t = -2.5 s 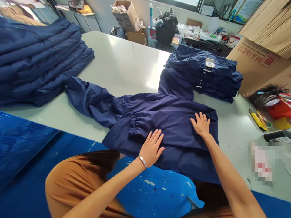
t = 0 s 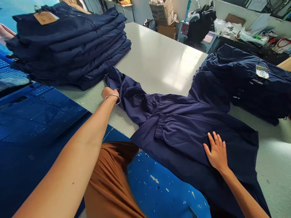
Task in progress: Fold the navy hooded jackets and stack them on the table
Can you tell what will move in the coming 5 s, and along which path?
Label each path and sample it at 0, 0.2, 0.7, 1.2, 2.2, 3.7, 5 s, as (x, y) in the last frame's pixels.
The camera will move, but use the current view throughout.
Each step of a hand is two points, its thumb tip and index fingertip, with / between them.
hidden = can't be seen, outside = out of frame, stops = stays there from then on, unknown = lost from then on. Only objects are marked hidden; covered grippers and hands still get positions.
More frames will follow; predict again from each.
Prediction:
navy hooded jacket: (193, 133) (192, 134) (201, 141) (202, 142) (202, 141) (200, 138) (200, 138)
right hand: (205, 144)/(208, 133) (205, 143)/(208, 133) (229, 141)/(223, 137) (239, 141)/(236, 146) (256, 161)/(256, 153) (268, 159)/(269, 155) (205, 144)/(208, 133)

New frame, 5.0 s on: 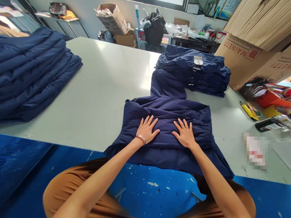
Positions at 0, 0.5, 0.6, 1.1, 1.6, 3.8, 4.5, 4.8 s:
navy hooded jacket: (167, 128) (167, 128) (167, 129) (166, 129) (167, 131) (166, 132) (169, 141) (169, 144)
left hand: (159, 129)/(157, 119) (158, 128)/(156, 118) (154, 124)/(151, 114) (136, 119)/(135, 111) (136, 121)/(135, 113) (152, 79)/(148, 79) (138, 138)/(143, 134) (141, 141)/(152, 133)
right hand: (173, 132)/(173, 122) (173, 131)/(174, 122) (177, 130)/(178, 120) (191, 129)/(193, 121) (193, 134)/(194, 125) (190, 81)/(189, 85) (199, 145)/(196, 140) (194, 141)/(189, 137)

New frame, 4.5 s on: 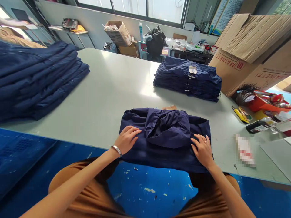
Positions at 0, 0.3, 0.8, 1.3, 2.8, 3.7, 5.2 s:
left hand: (137, 135)/(142, 132) (140, 138)/(150, 131) (155, 139)/(155, 140) (159, 136)/(161, 138) (152, 142)/(151, 143) (149, 125)/(148, 124) (147, 123)/(149, 123)
right hand: (193, 143)/(190, 139) (187, 138)/(183, 134) (182, 137)/(182, 139) (177, 143)/(171, 134) (189, 145)/(188, 145) (194, 130)/(195, 130) (188, 125)/(188, 121)

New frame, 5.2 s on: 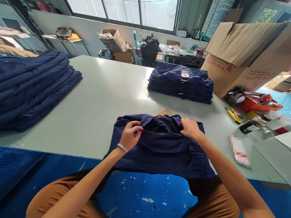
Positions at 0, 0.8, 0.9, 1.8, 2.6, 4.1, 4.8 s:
left hand: (139, 130)/(142, 130) (142, 129)/(140, 131) (142, 130)/(141, 132) (144, 130)/(144, 132) (157, 138)/(154, 129) (158, 118)/(158, 119) (157, 117)/(155, 117)
right hand: (182, 129)/(182, 125) (189, 129)/(187, 130) (189, 129)/(187, 131) (184, 131)/(183, 131) unknown

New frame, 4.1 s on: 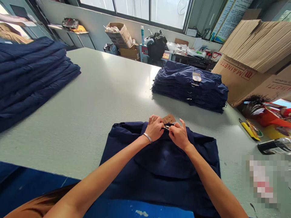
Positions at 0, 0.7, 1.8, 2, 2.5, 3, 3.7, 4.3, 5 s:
navy hooded jacket: (161, 167) (162, 166) (163, 166) (163, 166) (162, 162) stops
left hand: (163, 128)/(164, 130) (162, 126)/(160, 126) (159, 125)/(161, 120) (169, 134)/(170, 124) (169, 137)/(167, 125) (161, 130)/(160, 119) (157, 134)/(156, 124) unknown
right hand: (170, 130)/(169, 133) (169, 125)/(169, 126) (169, 125)/(170, 126) (169, 124)/(170, 126) (178, 130)/(178, 122) unknown

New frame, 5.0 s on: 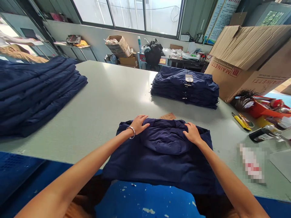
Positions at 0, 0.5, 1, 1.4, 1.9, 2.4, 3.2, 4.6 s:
navy hooded jacket: (163, 153) (162, 155) (162, 155) (162, 147) (163, 125) (160, 126) (161, 131) (161, 132)
left hand: (148, 124)/(148, 117) (148, 132)/(147, 122) (145, 131)/(144, 127) (146, 115)/(145, 112) (150, 89)/(146, 86) (140, 118)/(140, 117) (130, 145)/(140, 140) (149, 150)/(152, 145)
right hand: (184, 131)/(184, 124) (183, 132)/(183, 126) (183, 132)/(181, 130) (184, 117)/(183, 115) (186, 92)/(186, 90) (190, 118)/(187, 116) (194, 147)/(185, 139) (175, 153)/(171, 147)

